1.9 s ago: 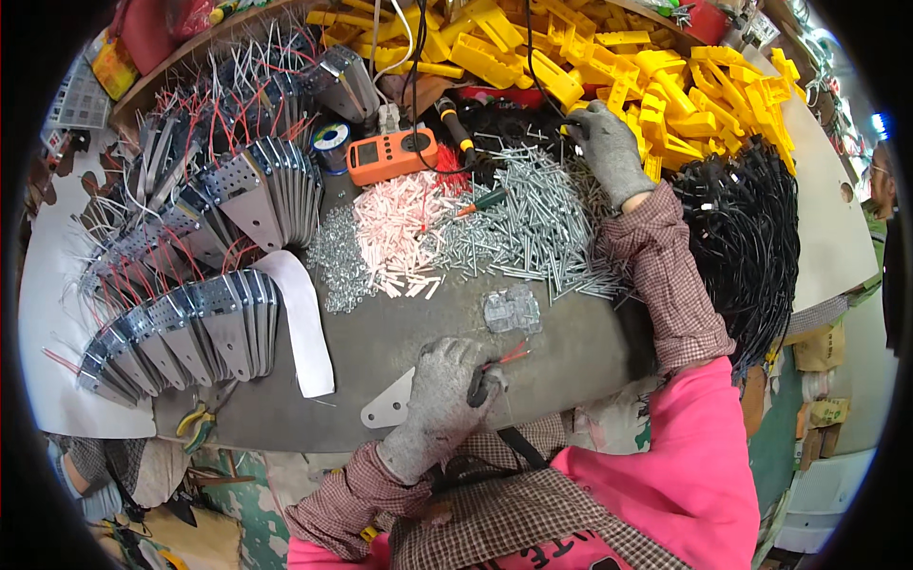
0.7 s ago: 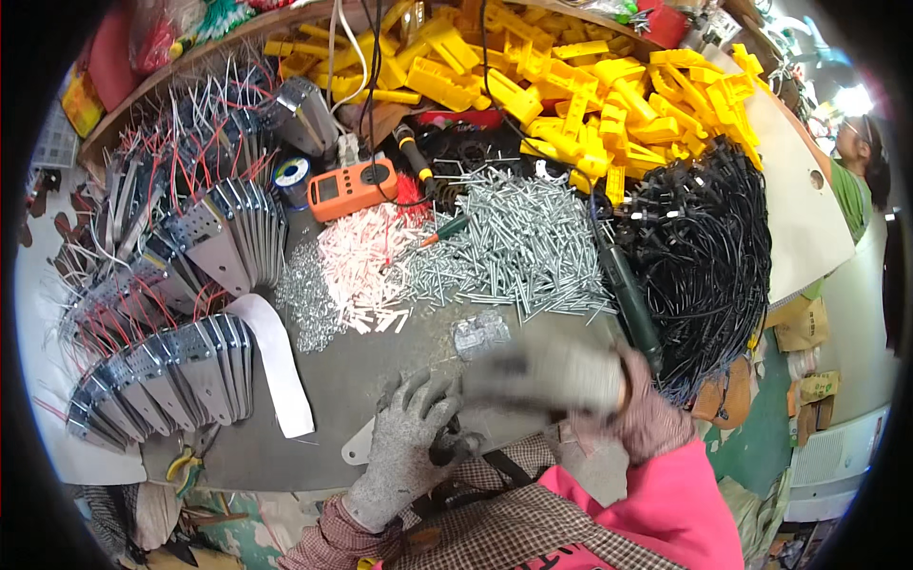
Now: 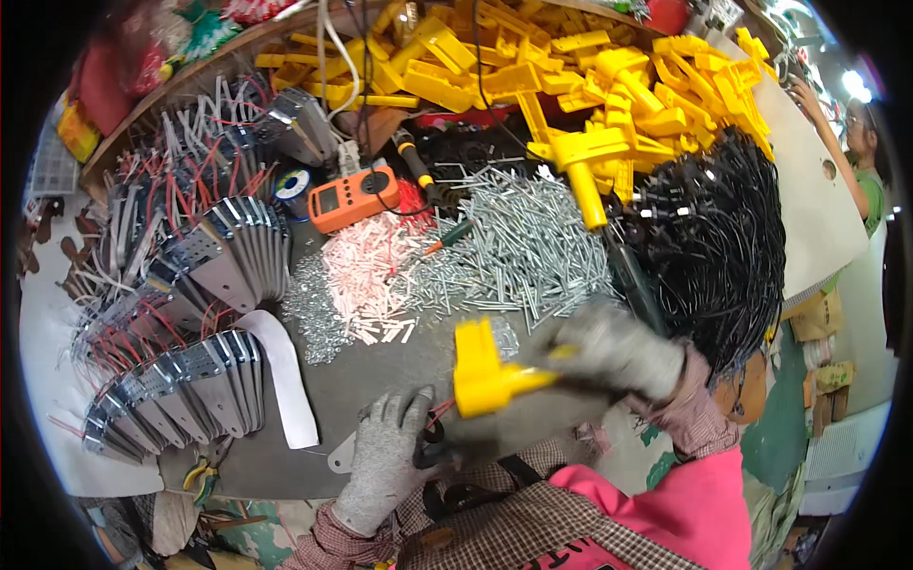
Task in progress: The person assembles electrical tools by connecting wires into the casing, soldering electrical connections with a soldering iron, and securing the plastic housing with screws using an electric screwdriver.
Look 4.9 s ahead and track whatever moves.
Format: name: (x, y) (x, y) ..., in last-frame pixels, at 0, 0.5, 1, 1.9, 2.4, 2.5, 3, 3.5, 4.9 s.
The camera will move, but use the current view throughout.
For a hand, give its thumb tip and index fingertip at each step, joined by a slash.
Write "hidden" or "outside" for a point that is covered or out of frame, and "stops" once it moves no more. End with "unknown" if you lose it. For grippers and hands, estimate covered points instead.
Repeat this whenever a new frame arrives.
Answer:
metal heating plate with red wires: (348, 453) (402, 451) (402, 451) hidden hidden hidden (403, 440) (398, 439) (415, 443)
yellow T-shaped housing half: (488, 375) (488, 406) (488, 406) (494, 417) (500, 406) (491, 406) (496, 369) (458, 382) (459, 396)
left hand: (452, 461)/(425, 389) (510, 334)/(521, 324) (512, 352)/(510, 336) (498, 391)/(513, 371) (470, 420)/(503, 385) (466, 422)/(494, 378) (441, 449)/(406, 384) (447, 443)/(406, 385) (454, 451)/(422, 405)
right hand: (565, 362)/(546, 352) (599, 325)/(595, 316) (575, 356)/(571, 352) (521, 440)/(506, 419) (530, 440)/(511, 421) (528, 446)/(500, 434) (522, 412)/(521, 374) (492, 412)/(472, 369) (644, 260)/(637, 245)

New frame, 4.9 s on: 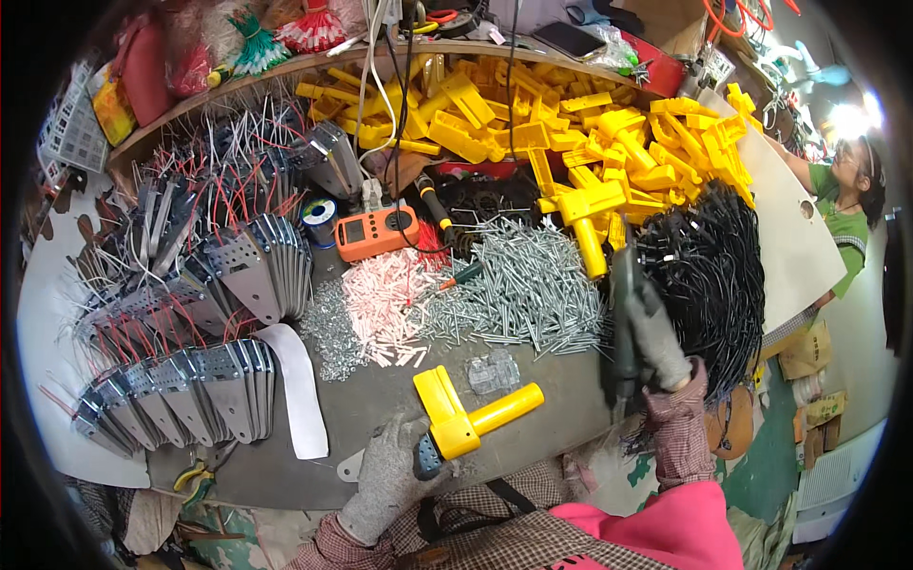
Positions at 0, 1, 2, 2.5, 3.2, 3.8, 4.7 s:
metal heating plate with red wires: (419, 456) (415, 457) (413, 448) (350, 471) (417, 458) (420, 457) (405, 451)
dark green electric screwdriver: (623, 325) (560, 361) (552, 359) (556, 362) (559, 366) (559, 368) (567, 392)
left hand: (453, 467)/(426, 422) (454, 469)/(429, 421) (404, 449)/(392, 430) (426, 453)/(410, 441) (413, 451)/(409, 435) (420, 458)/(416, 438) (387, 446)/(374, 435)
right hand: (629, 297)/(623, 284) (612, 328)/(595, 309) (608, 325)/(586, 300) (609, 329)/(590, 316) (619, 337)/(598, 320) (618, 335)/(598, 320) (634, 367)/(610, 336)

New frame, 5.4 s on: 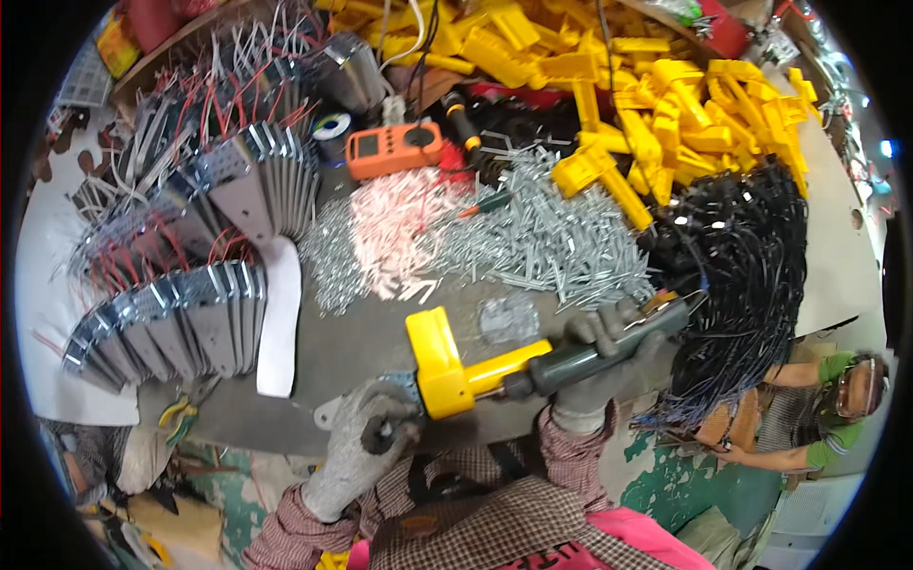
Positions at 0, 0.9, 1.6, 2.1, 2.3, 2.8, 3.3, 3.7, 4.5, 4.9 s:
metal heating plate with red wires: (397, 393) (409, 397) (417, 382) (386, 373) (398, 379) (402, 394) (398, 399) stops
black plastic ring spacer: hidden hidden hidden (412, 363) (414, 369) (419, 385) (421, 395) stops
yellow T-shaped housing half: (449, 372) (466, 366) (465, 371) (458, 360) (459, 361) (459, 387) (453, 400) stops
dark green electric screwdriver: (592, 356) (682, 292) (665, 306) stops
black power cord with plug: hidden hidden hidden hidden (822, 244) (613, 269) (616, 256) (606, 242) (604, 233) (604, 232)
small white insulating sleeve: hidden hidden hidden hidden hidden hidden hidden (433, 324) (412, 303) (400, 306)
left hand: (414, 429)/(408, 412) (419, 432)/(408, 375) (441, 299)/(431, 281) (356, 336)/(359, 318) (382, 359)/(381, 350) (391, 375)/(397, 360) (393, 383)/(400, 366) (442, 332)/(444, 310) (412, 311)/(412, 294) (409, 313)/(410, 297)
right hand: (667, 339)/(637, 316) (697, 315)/(664, 283) (488, 377)/(482, 358) (769, 283)/(780, 275) (808, 259)/(826, 246) (648, 235)/(659, 209) (482, 375)/(480, 359) (479, 289)/(477, 286) (472, 311)/(469, 300) (467, 316)/(467, 305)

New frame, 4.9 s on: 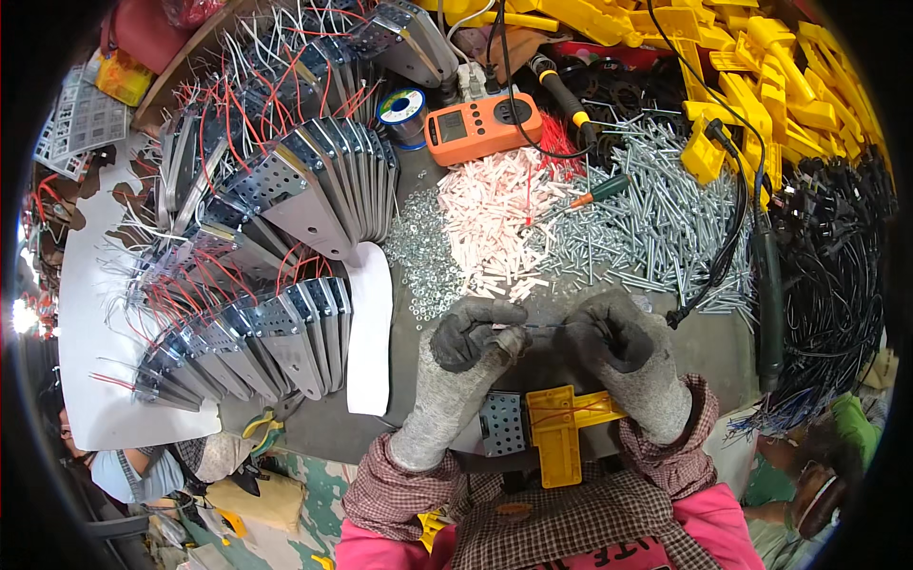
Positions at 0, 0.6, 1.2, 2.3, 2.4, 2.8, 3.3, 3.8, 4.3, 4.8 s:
black power cord with plug: (730, 239) (735, 241) (733, 248) (737, 244) (739, 242) (744, 248) (728, 257) stops
small white insulating sleeve: (502, 326) (503, 328) hidden (576, 326) (585, 331) (593, 340) (580, 360) (568, 379) (567, 386) (562, 384)
left hand: (513, 335)/(513, 314) (516, 336)/(516, 316) (536, 361)/(545, 338) (532, 286)/(535, 271) (531, 285)/(536, 262) (553, 292)/(547, 275) (547, 354)/(552, 334) (534, 352)/(537, 327) (535, 361)/(540, 340) (532, 356)/(538, 336)
right hand: (578, 334)/(578, 320) (581, 337)/(583, 315) (574, 353)/(567, 327) (606, 317)/(599, 318) (610, 321)/(605, 318) (612, 330)/(609, 330) (577, 360)/(570, 353) stops

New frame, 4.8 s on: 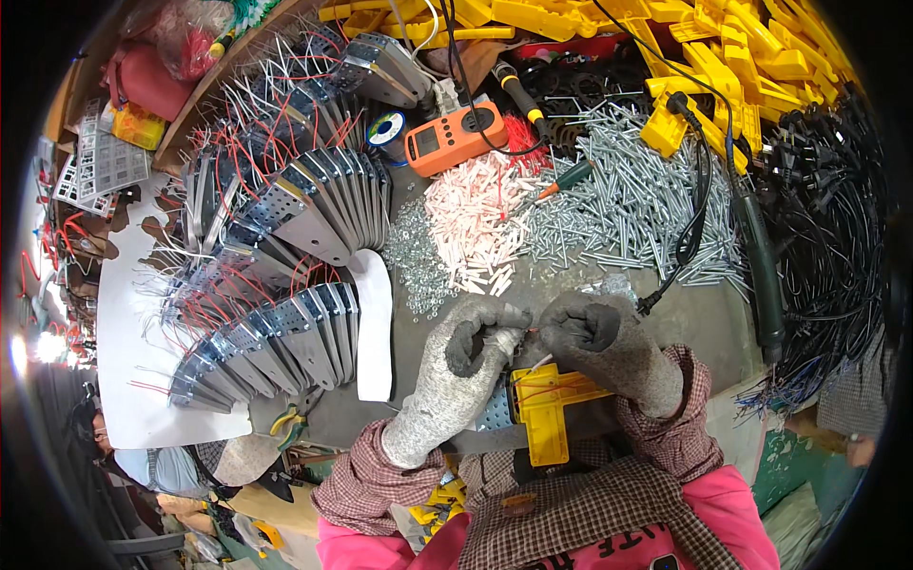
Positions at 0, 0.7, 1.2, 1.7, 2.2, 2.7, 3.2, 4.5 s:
yellow T-shaped housing half: (545, 403) (545, 403) (545, 403) (545, 403) (545, 403) (545, 403) (552, 385) (527, 416)
black power cord with plug: (693, 225) (689, 225) (692, 225) (693, 219) (699, 222) (681, 229) (676, 239) (672, 237)
small white insulating sleeve: (541, 362) (543, 327) (551, 323) hidden hidden hidden hidden hidden
small red-sleeved indicator lead: hidden hidden hidden hidden (543, 249) (523, 330) hidden (564, 349)
left hand: (509, 336)/(515, 319) (515, 339)/(520, 321) (509, 333)/(520, 310) (499, 192)/(473, 190) (541, 263)/(541, 258) (516, 346)/(513, 338) (555, 435)/(553, 415) (551, 368)/(539, 324)
right hand: (546, 336)/(546, 331) (551, 344)/(528, 312) (541, 344)/(531, 318) (565, 314)/(553, 281) (598, 275)/(573, 282) (564, 360)/(568, 339) (592, 406)/(584, 374) (573, 320)/(567, 310)

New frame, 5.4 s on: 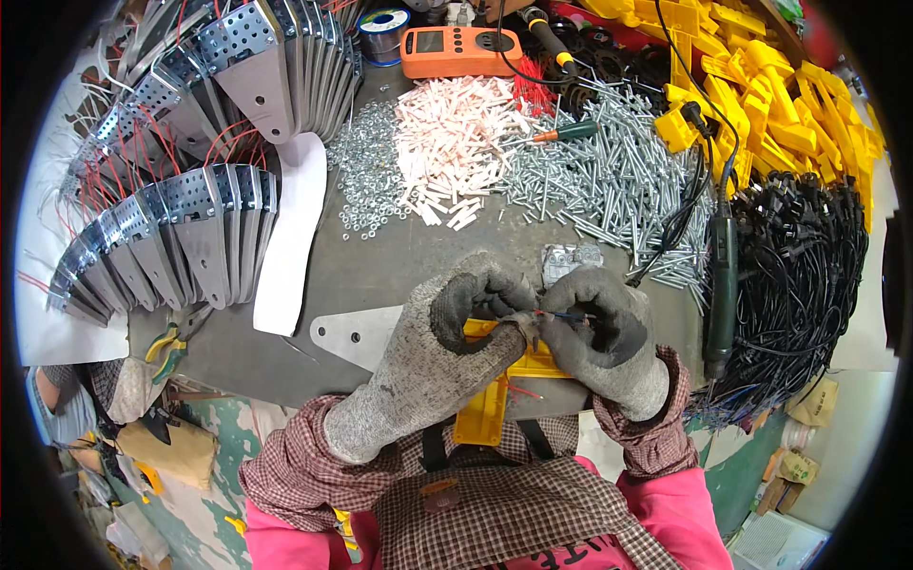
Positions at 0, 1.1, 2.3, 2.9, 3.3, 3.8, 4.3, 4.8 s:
black power cord with plug: (680, 217) (662, 226) (679, 223) (688, 221) (687, 217) (671, 231) (679, 216) (679, 223)
small red-sleeved indicator lead: (525, 316) (517, 321) (521, 317) (497, 293) (505, 308) hidden hidden hidden
left hand: (524, 329)/(520, 298) (538, 343)/(549, 304) (510, 320)/(538, 252) (452, 322)/(474, 284) (468, 420)/(504, 392) (482, 404)/(504, 374) (497, 376)/(516, 358) (503, 358)/(499, 303)
right hand: (548, 321)/(546, 305) (548, 338)/(559, 336) (544, 338)/(545, 317) (532, 283)/(532, 294) (528, 307)/(527, 307) (631, 358)/(604, 347) (578, 327)/(560, 308) (545, 355)/(527, 334)

